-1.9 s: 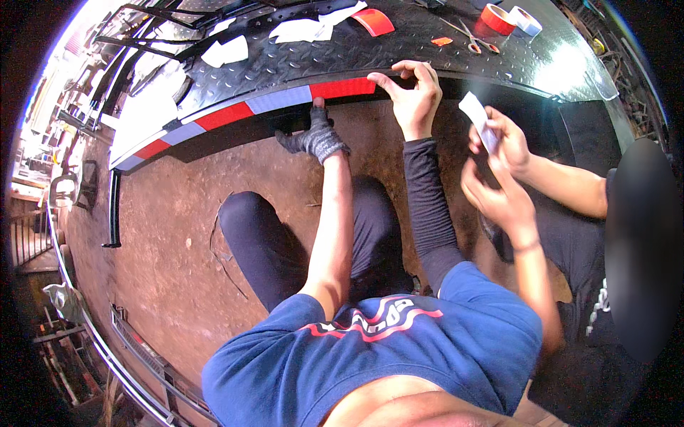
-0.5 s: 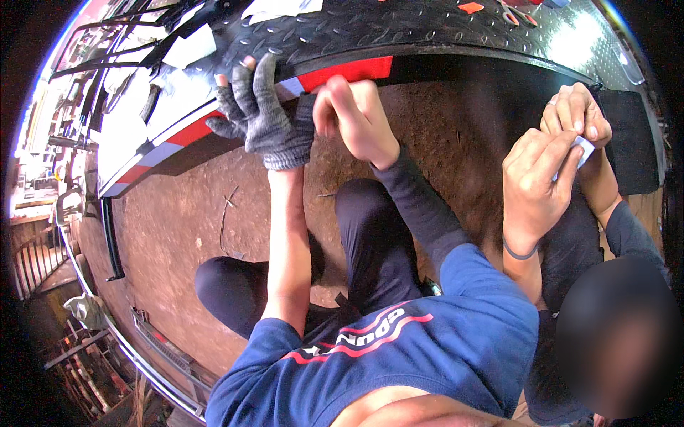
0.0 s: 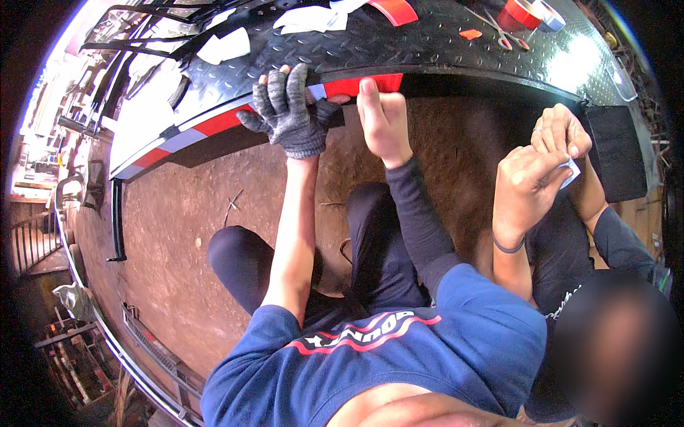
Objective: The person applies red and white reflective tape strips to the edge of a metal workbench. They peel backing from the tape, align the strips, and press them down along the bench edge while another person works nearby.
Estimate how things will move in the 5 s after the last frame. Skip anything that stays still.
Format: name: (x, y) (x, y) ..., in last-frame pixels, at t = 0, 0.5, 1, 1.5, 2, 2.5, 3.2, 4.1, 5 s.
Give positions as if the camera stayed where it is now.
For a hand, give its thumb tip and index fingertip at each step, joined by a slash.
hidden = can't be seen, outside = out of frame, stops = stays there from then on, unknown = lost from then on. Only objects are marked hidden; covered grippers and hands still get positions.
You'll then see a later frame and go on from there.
red reflective tape strip: (395, 11) (395, 11) (390, 9) (385, 10) (403, 1) outside (165, 195) (261, 212) (265, 169)
left hand: (333, 90)/(301, 69) (353, 96)/(304, 65) (316, 111)/(258, 86) (260, 197)/(254, 184) (284, 209)/(283, 199) (308, 203)/(308, 195) (316, 198)/(327, 188) (299, 202)/(327, 194) (275, 174)/(287, 174)
right hand: (357, 85)/(359, 121) (355, 83)/(367, 111) (376, 18)/outside (377, 21)/(392, 3) (404, 0)/outside outside (202, 209)/(167, 201) (250, 232)/(242, 213) (243, 179)/(242, 162)

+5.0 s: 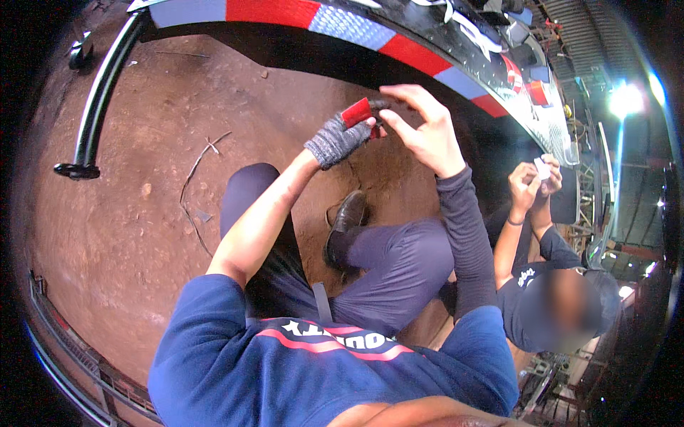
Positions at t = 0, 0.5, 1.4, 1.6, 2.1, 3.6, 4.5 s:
red reflective tape strip: (358, 112) (378, 105) (389, 143) (394, 141) (390, 122) (399, 134) (388, 131)
left hand: (376, 122)/(378, 127) (376, 101)/(380, 96) (396, 122)/(398, 129) (393, 124)/(396, 122) (384, 142)/(397, 114) (390, 150)/(405, 121) (387, 142)/(396, 115)
right hand: (388, 113)/(388, 96) (400, 97)/(396, 87) (403, 104)/(403, 92) (430, 86)/(431, 68) (408, 130)/(409, 111) (422, 162)/(411, 126) (400, 149)/(396, 119)

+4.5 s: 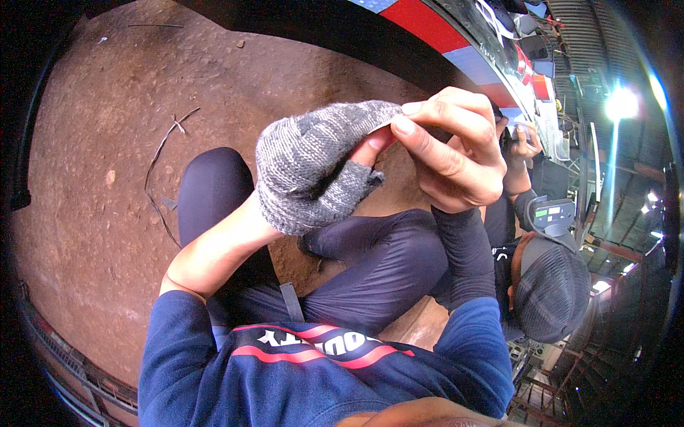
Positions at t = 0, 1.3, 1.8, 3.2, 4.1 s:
red reflective tape strip: (381, 132) (393, 152) (357, 145) (353, 89) (453, 55)
white tape backing paper: hidden hidden (354, 105) (328, 75) (316, 91)
left hand: (379, 145)/(392, 112) (381, 149)/(399, 109) (365, 106)/(379, 83) (338, 76)/(342, 70) (299, 79)/(301, 73)
right hand: (394, 154)/(395, 122) (406, 137)/(410, 120) (399, 102)/(398, 90) (405, 69)/(409, 62) (481, 76)/(490, 71)

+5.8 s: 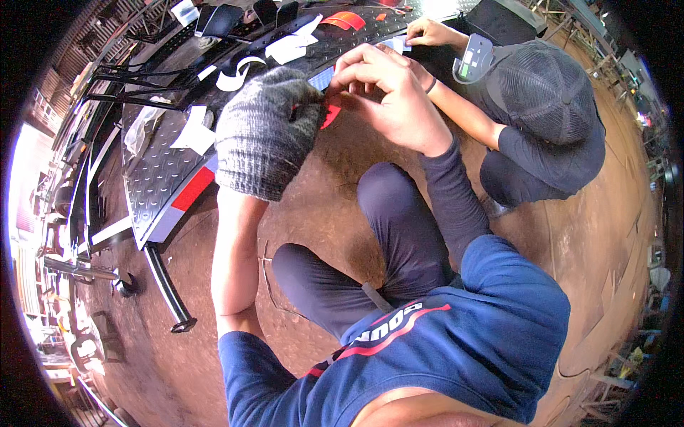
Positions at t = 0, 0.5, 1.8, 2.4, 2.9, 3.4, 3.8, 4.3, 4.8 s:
red reflective tape strip: (331, 112) (316, 80) (343, 75) (340, 91) (367, 109) (380, 76) (341, 62) (390, 83) (399, 93)
left hand: (318, 110)/(309, 97) (291, 102)/(282, 98) (257, 110)/(253, 97) (298, 121)/(295, 114) (337, 136)/(329, 132) (355, 102)/(347, 102) (329, 89)/(320, 92) (376, 103)/(373, 102) (381, 101)/(378, 101)
right hand: (339, 97)/(334, 84) (357, 125)/(347, 109) (374, 86)/(370, 75) (385, 87)/(382, 77) (404, 107)/(405, 107) (409, 75)/(410, 73) (368, 57)/(365, 56) (406, 76)/(406, 74) (412, 78)/(409, 76)

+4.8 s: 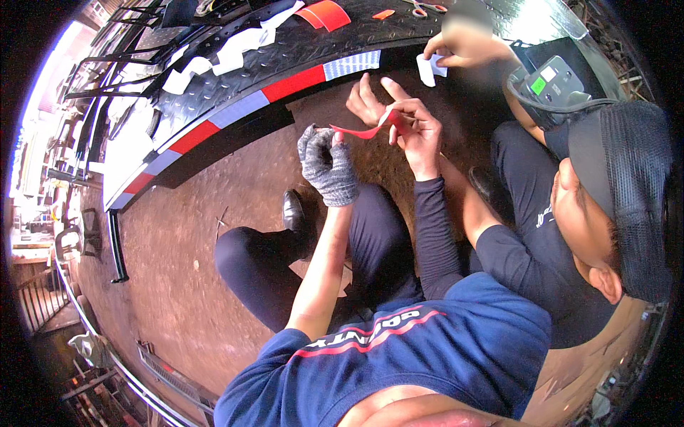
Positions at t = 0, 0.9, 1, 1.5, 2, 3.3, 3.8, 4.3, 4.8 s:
red reflective tape strip: (364, 131) (328, 134) (326, 133) (326, 125) (317, 121) (303, 141) (299, 138) stops
left hand: (338, 135)/(333, 135) (281, 145)/(274, 141) (280, 141)/(273, 138) (279, 136)/(274, 132) (271, 138)/(267, 129) (261, 130)/(256, 123) (257, 134)/(254, 128) stops
right hand: (392, 115)/(390, 111) (365, 137)/(364, 131) (365, 138)/(364, 133) (359, 137)/(360, 135) (350, 132)/(348, 130) (325, 144)/(323, 141) stops

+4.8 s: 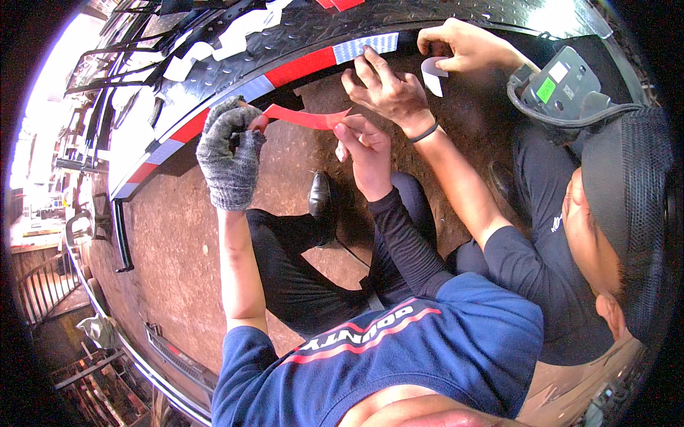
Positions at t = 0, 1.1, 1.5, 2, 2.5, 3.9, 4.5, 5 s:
red reflective tape strip: (308, 120) (315, 113) (354, 84) (412, 65) (433, 43) (427, 46) (426, 46) (422, 44)
left hand: (260, 120)/(257, 115) (268, 120)/(263, 116) (305, 99)/(298, 95) (380, 80)/(377, 81) (404, 56)/(394, 54) (401, 56)/(390, 55) stops
right hand: (337, 127)/(336, 126) (347, 124)/(347, 123) (390, 97)/(392, 91) (445, 69)/(446, 67) (456, 53)/(458, 51) (455, 54)/(458, 52) (452, 52)/(456, 54) (449, 50)/(453, 53)

